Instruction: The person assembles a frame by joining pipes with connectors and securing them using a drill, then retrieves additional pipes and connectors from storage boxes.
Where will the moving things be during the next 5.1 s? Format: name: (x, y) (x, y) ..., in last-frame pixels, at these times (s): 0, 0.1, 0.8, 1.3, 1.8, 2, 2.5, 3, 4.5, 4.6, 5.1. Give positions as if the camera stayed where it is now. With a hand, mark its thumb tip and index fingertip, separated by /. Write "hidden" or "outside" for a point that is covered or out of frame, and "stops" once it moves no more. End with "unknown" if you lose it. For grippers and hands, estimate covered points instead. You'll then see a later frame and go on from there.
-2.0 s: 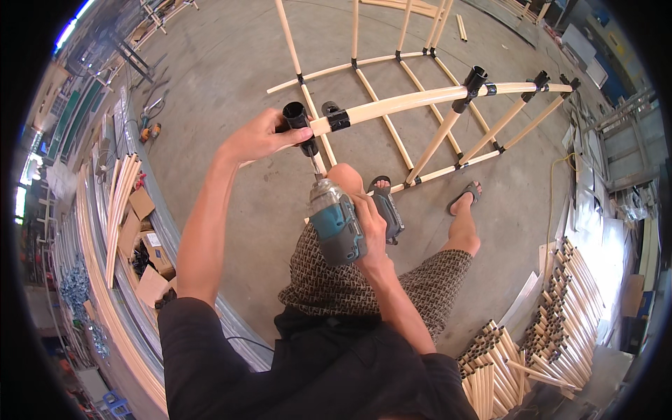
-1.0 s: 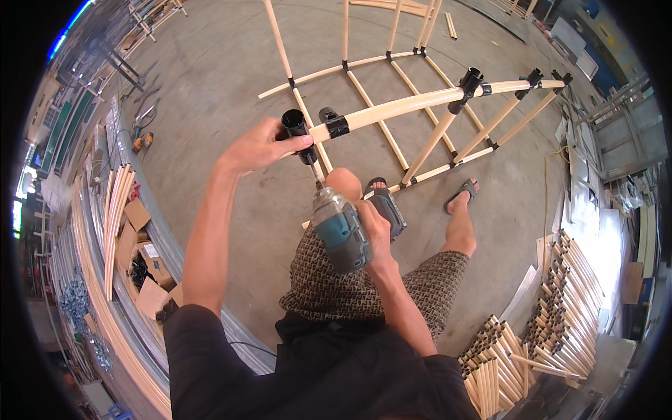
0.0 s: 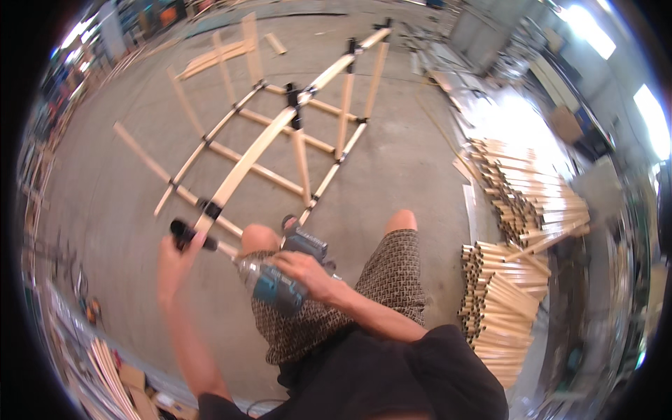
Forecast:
teal cordless drill: (281, 281) (295, 283) (421, 356) outside (315, 405) (302, 403) stops
long beige pipe: hidden hidden hidden hidden hidden hidden hidden hidden outside outside (213, 371)
left hand: (202, 232)/(196, 230) (197, 234)/(191, 230) (196, 225)/(199, 208) (220, 192)/(231, 177) (252, 199)/(265, 193) (274, 208)/(283, 202) (264, 237)/(277, 224) (245, 293)/(255, 286) (233, 302)/(245, 288) (219, 317)/(235, 306) (162, 379)/(185, 384)
right hand: (283, 280)/(268, 260) (290, 280)/(276, 261) (385, 324)/(424, 319) outside (313, 397)/(315, 410) (298, 395)/(302, 409) (302, 393)/(302, 398) outside outside/(148, 418) outside (182, 407)/(183, 412)

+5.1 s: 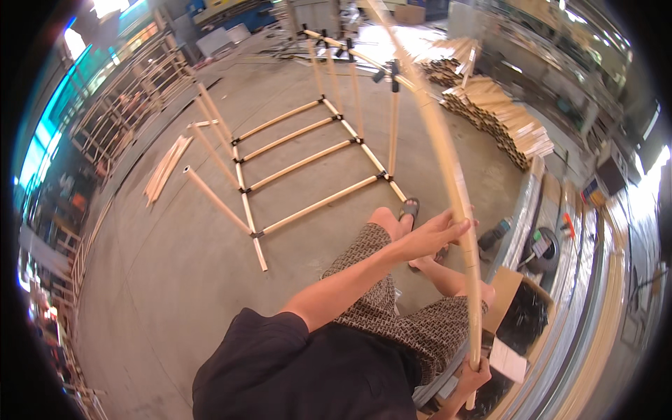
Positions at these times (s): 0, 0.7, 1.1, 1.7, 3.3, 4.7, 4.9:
long beige pipe: (454, 184) (397, 268) (426, 304) (437, 306) (424, 336) (397, 342) (399, 339)
black pipe connector: hidden hidden hidden hidden hidden (426, 332) (405, 314)
left hand: (458, 222)/(464, 215) (413, 270)/(419, 273) (387, 266)/(397, 261) (390, 247)/(402, 254) (394, 337)/(382, 327) (423, 336)/(433, 322) (403, 332)/(410, 307)
right hand: (469, 355)/(476, 358) (499, 342)/(507, 334) (488, 371)/(503, 370) (445, 396)/(445, 397) outside (421, 359)/(427, 340) (399, 339)/(404, 324)

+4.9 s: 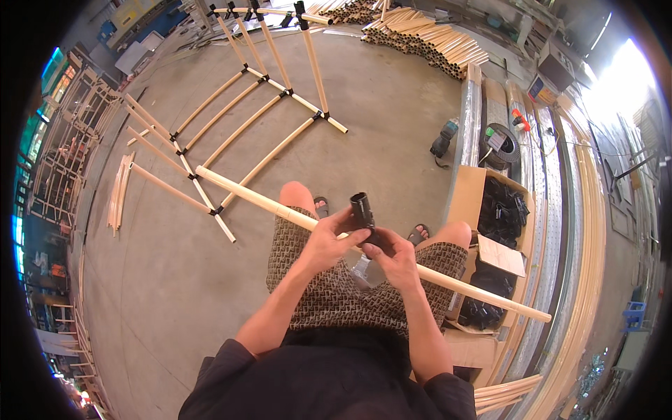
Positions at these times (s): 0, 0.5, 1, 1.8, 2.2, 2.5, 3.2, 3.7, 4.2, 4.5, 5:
long beige pipe: (373, 252) (361, 253) (389, 261) (411, 280) (411, 280) (411, 280) (411, 280) (402, 207) (344, 247) (314, 277) (329, 321)
black pipe connector: (363, 216) (342, 212) (264, 204) (277, 272) (296, 310) (297, 283) (303, 214) (429, 165) (382, 190) (348, 206) (304, 224)
black branched pipe connector: hidden hidden hidden hidden hidden hidden hidden (477, 227) (487, 315) (494, 301) (483, 256)
left hand: (367, 234)/(366, 207) (347, 224)/(348, 208) (273, 211)/(272, 197) (275, 286)/(278, 263) (291, 321)/(300, 299) (292, 316)/(297, 293) (305, 224)/(310, 199) (431, 167)/(433, 167) (384, 187)/(380, 192) (354, 203)/(353, 208) (305, 221)/(308, 219)
right hand: (367, 245)/(368, 230) (348, 239)/(349, 225) (370, 267)/(376, 251) (507, 246)/(504, 245) (503, 238)/(503, 237) (488, 229)/(492, 231) (475, 226)/(480, 220) (476, 231)/(482, 227) (483, 315)/(484, 314) (493, 297)/(502, 299) (502, 246)/(506, 244)

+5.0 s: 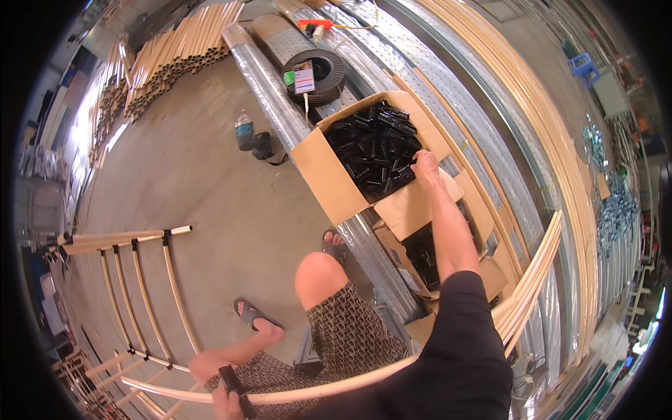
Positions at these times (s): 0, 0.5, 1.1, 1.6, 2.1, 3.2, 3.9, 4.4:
long beige pipe: (336, 387) (331, 351) (276, 380) (267, 354) (271, 363) (284, 358) (257, 360) (272, 356)
black pipe connector: (235, 390) (258, 372) (210, 405) outside outside (196, 408) (203, 411) outside
black branched pipe connector: (391, 253) (263, 271) (219, 400) outside (196, 416) (191, 400) (192, 398) (238, 394)
left hand: (232, 391)/(234, 378) (258, 373)/(258, 360) (227, 407)/(218, 394) outside (191, 419)/(197, 419) (192, 403)/(198, 406) (200, 407)/(193, 401) outside
right hand: (412, 165)/(414, 158) (288, 267)/(276, 260) (231, 395)/(222, 400) (309, 384)/(297, 369) (306, 384)/(294, 373) (311, 390)/(294, 384) (276, 399)/(266, 383) (299, 389)/(292, 374)

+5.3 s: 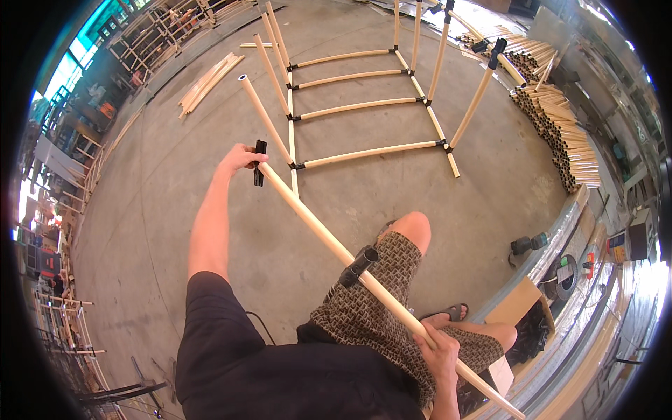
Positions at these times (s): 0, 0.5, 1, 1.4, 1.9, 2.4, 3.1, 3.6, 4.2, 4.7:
long beige pipe: (376, 288) (379, 289) (385, 291) (384, 293) (381, 288) (384, 290) (385, 280) (423, 311) (402, 331) (376, 339)
black pipe connector: (259, 163) (263, 165) (269, 168) (268, 168) (271, 160) (279, 161) (315, 179) (312, 198) (311, 175) (303, 177)
black branched pipe connector: (358, 267) (358, 266) (360, 265) (359, 266) (360, 265) (361, 263) (362, 253) (371, 252) (331, 221) (314, 221)
left hand: (266, 157)/(261, 158) (272, 161)/(260, 163) (266, 172)/(266, 165) (264, 178)/(263, 168) (268, 174)/(267, 161) (276, 173)/(281, 159) (305, 194)/(312, 171) (307, 208)/(310, 188) (305, 186)/(311, 165) (299, 190)/(297, 167)
right hand: (416, 337)/(425, 324) (415, 334)/(424, 322) (418, 332)/(424, 321) (419, 332)/(426, 321) (417, 334)/(423, 323) (415, 334)/(424, 323) (415, 330)/(426, 319) (424, 323)/(435, 311) (534, 318)/(535, 316) (501, 329)/(501, 334)

